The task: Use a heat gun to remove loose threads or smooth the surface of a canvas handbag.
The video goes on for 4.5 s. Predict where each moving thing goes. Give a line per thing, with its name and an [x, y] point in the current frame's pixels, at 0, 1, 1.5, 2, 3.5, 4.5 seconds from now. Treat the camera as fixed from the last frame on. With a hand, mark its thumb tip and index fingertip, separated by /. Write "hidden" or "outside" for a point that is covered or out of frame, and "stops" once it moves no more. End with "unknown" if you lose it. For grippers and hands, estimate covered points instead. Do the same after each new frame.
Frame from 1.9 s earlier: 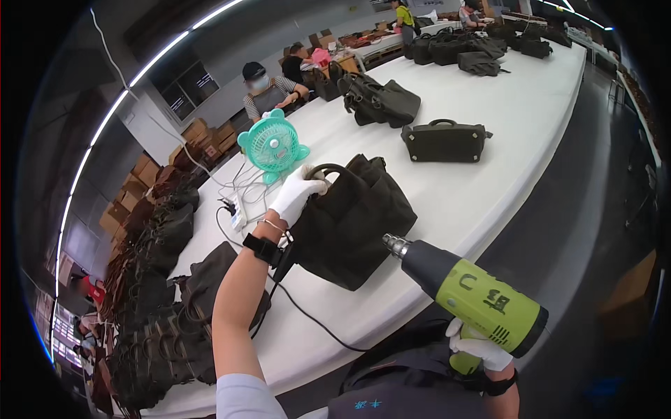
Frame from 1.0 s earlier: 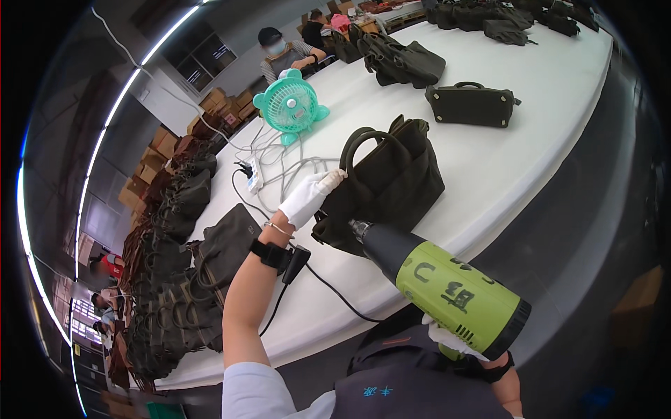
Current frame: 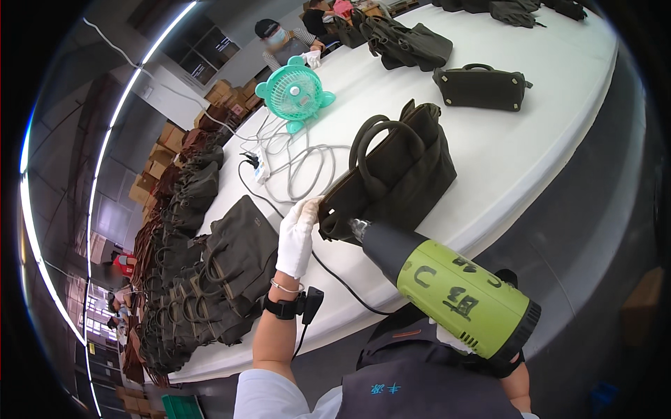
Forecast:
green and black heat gun: [451, 288] [448, 291] [456, 298] [442, 303] [450, 306] [472, 294]
left hand: [311, 202]/[322, 199] [309, 209]/[321, 207] [349, 213]/[317, 186] [329, 209]/[317, 193] [340, 228]/[337, 222] [321, 215]/[332, 209]
right hand: [462, 323]/[444, 300] [484, 311]/[459, 299] [490, 302]/[458, 303] [455, 336]/[449, 319] [444, 345]/[445, 326] [459, 334]/[459, 312]

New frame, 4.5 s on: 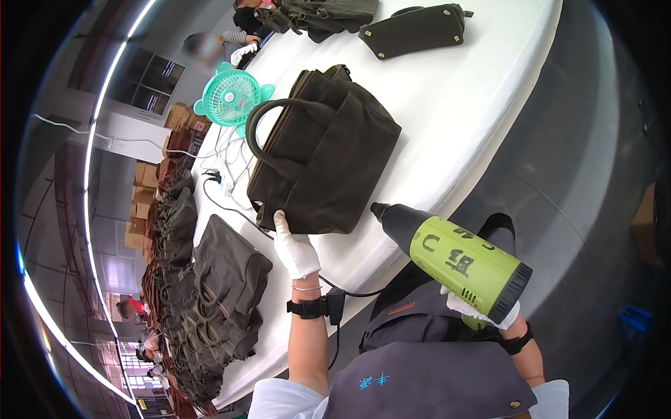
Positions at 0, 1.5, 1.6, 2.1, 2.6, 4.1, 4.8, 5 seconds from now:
green and black heat gun: [454, 258] [414, 230] [408, 239] [413, 208] [426, 218] [463, 257] [462, 244] [463, 243]
dark olive canvas handbag: [327, 157] [334, 148] [331, 150] [329, 151] [330, 154] [352, 145] [350, 148] [339, 151]
left hand: [277, 214]/[287, 204] [284, 219]/[298, 219] [282, 221]/[294, 220] [284, 224]/[291, 216] [285, 224]/[295, 219] [330, 174]/[280, 122] [326, 148]/[292, 96] [299, 132]/[269, 108]
right hand: [448, 306]/[445, 280] [426, 276]/[418, 248] [428, 274]/[419, 248] [419, 260]/[412, 236] [431, 266]/[426, 245] [493, 280]/[468, 266] [460, 282]/[452, 252] [466, 283]/[450, 255]

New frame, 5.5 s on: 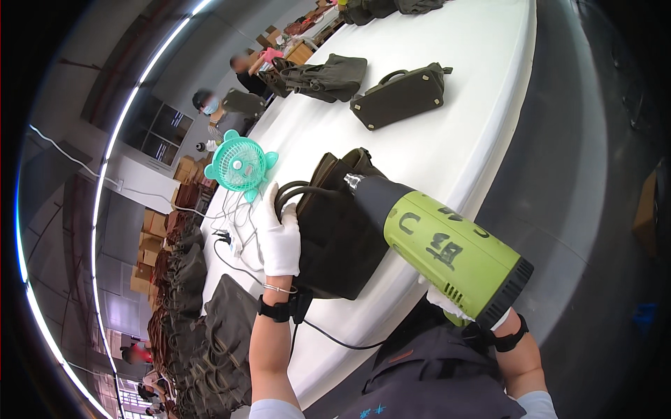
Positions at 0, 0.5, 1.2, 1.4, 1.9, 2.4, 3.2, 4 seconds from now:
green and black heat gun: [440, 243] [458, 240] [452, 266] [451, 269] [464, 264] [454, 276] [450, 263] [441, 252]
dark olive canvas handbag: [335, 225] [338, 224] [322, 234] [321, 235] [323, 235] [324, 234] stops
left hand: [289, 206]/[273, 185] [286, 207]/[272, 185] [264, 220]/[252, 200] [262, 221]/[251, 201] [263, 221]/[252, 201] [265, 219]/[255, 201] [268, 224]/[256, 204] [272, 225]/[260, 204]
right hand: [431, 296]/[427, 272] [447, 293]/[443, 267] [446, 312]/[442, 286] [445, 314]/[440, 288] [457, 308]/[455, 288] [448, 321]/[445, 297] [446, 307]/[443, 284] [435, 299]/[429, 273]

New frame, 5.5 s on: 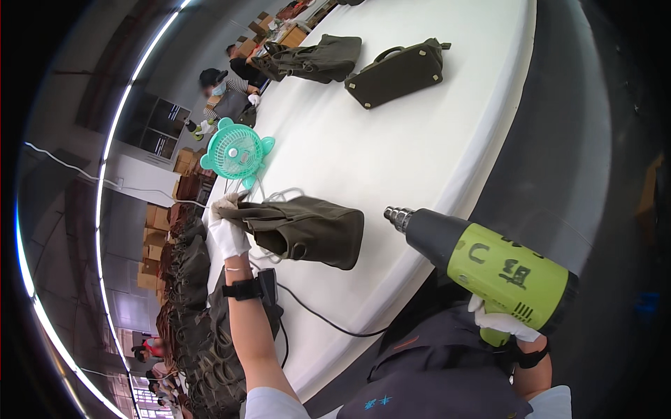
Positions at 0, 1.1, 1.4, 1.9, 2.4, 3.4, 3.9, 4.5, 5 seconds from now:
green and black heat gun: [493, 267] [444, 275] [451, 288] [463, 297] [466, 297] [406, 300] [405, 302] [419, 287] [403, 278]
dark olive canvas handbag: [306, 230] [286, 236] [298, 240] [315, 238] [305, 222] [312, 218] [310, 219] [311, 221] [300, 223]
left hand: [232, 202]/[231, 206] [216, 237]/[218, 238] [239, 220]/[235, 226] [232, 212]/[222, 206] [275, 222]/[250, 189] [273, 257]/[269, 251] [247, 261]/[259, 254] [289, 271]/[281, 272] [273, 282]/[261, 262]
right hand: [495, 305]/[479, 293] [443, 318]/[434, 294] [478, 306]/[447, 294] [467, 329]/[462, 298] [452, 330]/[443, 293] [430, 330]/[418, 299] [429, 337]/[418, 309] [428, 326]/[413, 302] [417, 327]/[402, 309]

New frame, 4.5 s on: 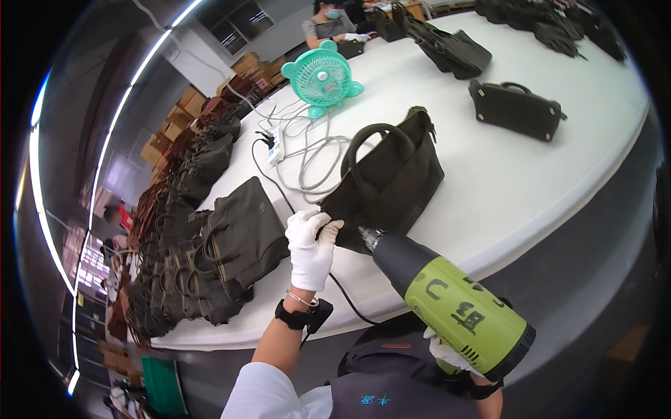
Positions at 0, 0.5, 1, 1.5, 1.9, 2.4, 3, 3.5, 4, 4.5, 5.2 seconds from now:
green and black heat gun: [453, 304] [443, 288] [451, 277] [463, 283] [458, 284] [436, 272] [427, 277] [438, 273] [455, 286] [431, 304] [432, 317]
dark olive canvas handbag: [388, 186] [374, 182] stops
left hand: [336, 222]/[329, 218] [307, 223]/[309, 197] [319, 199]/[318, 197] [329, 212]/[322, 204] [317, 194]/[326, 195] [316, 195]/[325, 198] [314, 176]/[328, 179] [312, 178]/[326, 180] [319, 193]/[326, 190] [300, 200]/[305, 194] [335, 242]/[339, 241]
right hand: [443, 343]/[439, 315] [429, 339]/[425, 316] [455, 353]/[450, 335] [471, 369]/[468, 353] [459, 370]/[456, 350] [431, 355]/[426, 325] [433, 352]/[419, 313] [416, 317]/[419, 299] [444, 320]/[436, 309] [432, 344]/[430, 324] [442, 344]/[433, 334]

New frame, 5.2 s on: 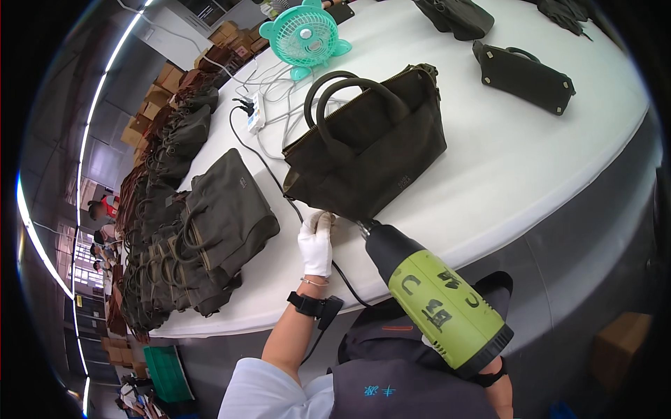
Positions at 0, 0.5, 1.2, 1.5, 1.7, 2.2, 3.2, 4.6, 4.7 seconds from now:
green and black heat gun: [435, 296] [432, 296] [451, 295] [446, 292] [448, 293] [440, 293] [419, 284] [451, 245] [451, 246]
dark olive canvas handbag: [369, 147] [366, 148] [369, 151] [368, 148] [368, 146] [367, 148] [371, 143] [386, 136] [383, 137]
left hand: [326, 216]/[331, 215] [324, 218]/[329, 216] [326, 217]/[330, 215] [329, 218]/[334, 220] [364, 219]/[349, 238] [345, 215]/[349, 235] [283, 207]/[281, 197] [309, 143]/[304, 134] [305, 144]/[300, 135]
right hand: [446, 326]/[436, 314] [443, 329]/[434, 316] [444, 325]/[437, 312] [426, 320]/[426, 297] [429, 324]/[429, 301] [423, 319]/[425, 295] [421, 315]/[415, 294] [434, 289]/[441, 257] [434, 283]/[441, 254]

